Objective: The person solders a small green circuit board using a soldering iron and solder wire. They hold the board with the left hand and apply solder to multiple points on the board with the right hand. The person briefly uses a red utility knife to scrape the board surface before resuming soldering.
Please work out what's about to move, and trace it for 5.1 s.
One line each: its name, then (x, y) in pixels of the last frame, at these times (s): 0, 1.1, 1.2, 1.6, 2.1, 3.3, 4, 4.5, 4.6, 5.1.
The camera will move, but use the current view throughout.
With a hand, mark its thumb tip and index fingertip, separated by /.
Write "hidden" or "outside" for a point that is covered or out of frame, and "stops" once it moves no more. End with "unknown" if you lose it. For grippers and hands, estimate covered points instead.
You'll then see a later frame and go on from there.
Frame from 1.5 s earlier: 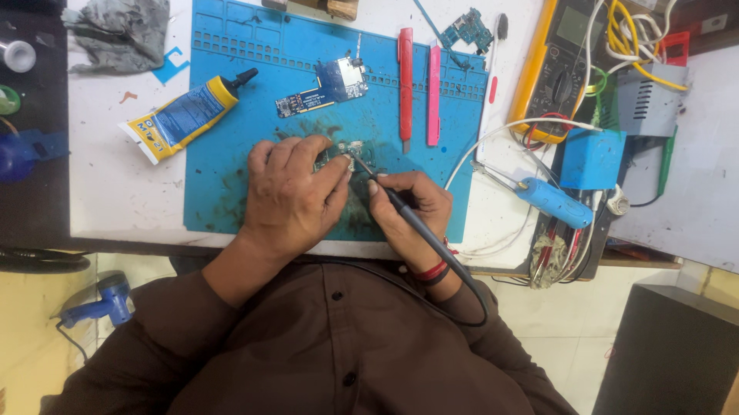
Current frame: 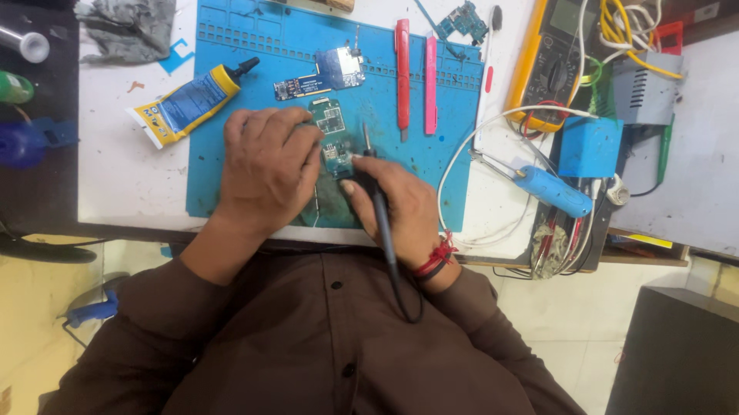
small green circuit board: (334, 138) (325, 129) stops
dark grey corded soldering iron: (379, 203) (392, 199) stops
left hand: (319, 151)/(318, 134) (324, 166)/(327, 145) stops
right hand: (349, 186)/(358, 159) (360, 176)/(367, 170) stops

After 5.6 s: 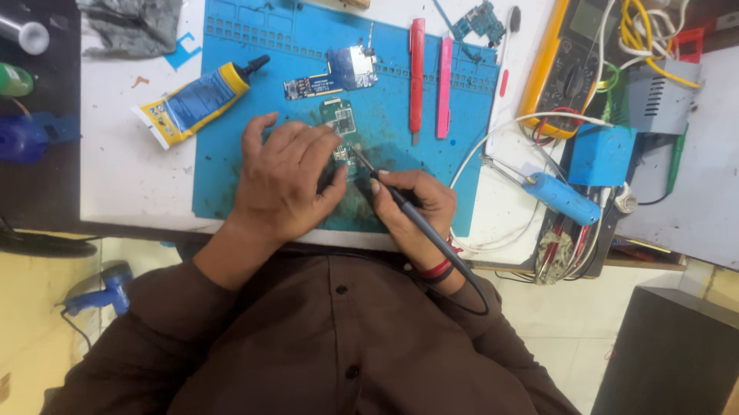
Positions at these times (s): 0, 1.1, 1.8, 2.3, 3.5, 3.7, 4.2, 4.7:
left hand: (341, 169)/(336, 139) (341, 171)/(341, 136) (341, 171)/(341, 136) (342, 174)/(344, 144) (345, 179)/(346, 154) stops

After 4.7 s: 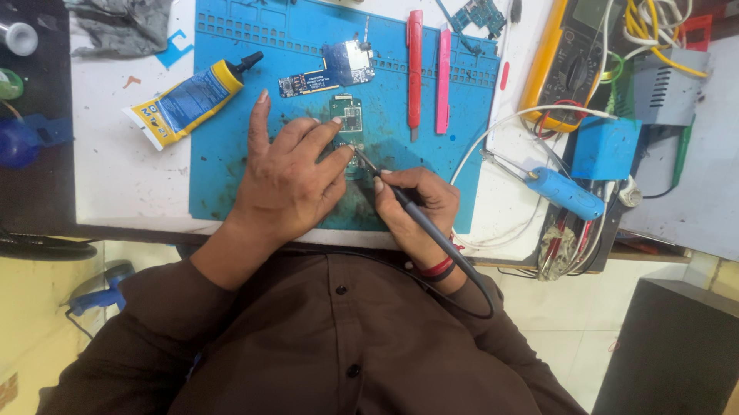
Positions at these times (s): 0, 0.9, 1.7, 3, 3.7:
small green circuit board: (346, 137) (347, 138) (346, 131) (351, 158) (352, 155)
dark grey corded soldering iron: (409, 205) (410, 204) (435, 200) (413, 210) (407, 211)
left hand: (345, 175)/(348, 148) (345, 175)/(347, 150) (341, 175)/(360, 130) (340, 181)/(336, 159) (341, 179)/(340, 156)
right hand: (381, 183)/(386, 178) (383, 181)/(388, 176) (413, 167)/(423, 159) (395, 189)/(415, 149) (372, 185)/(383, 181)

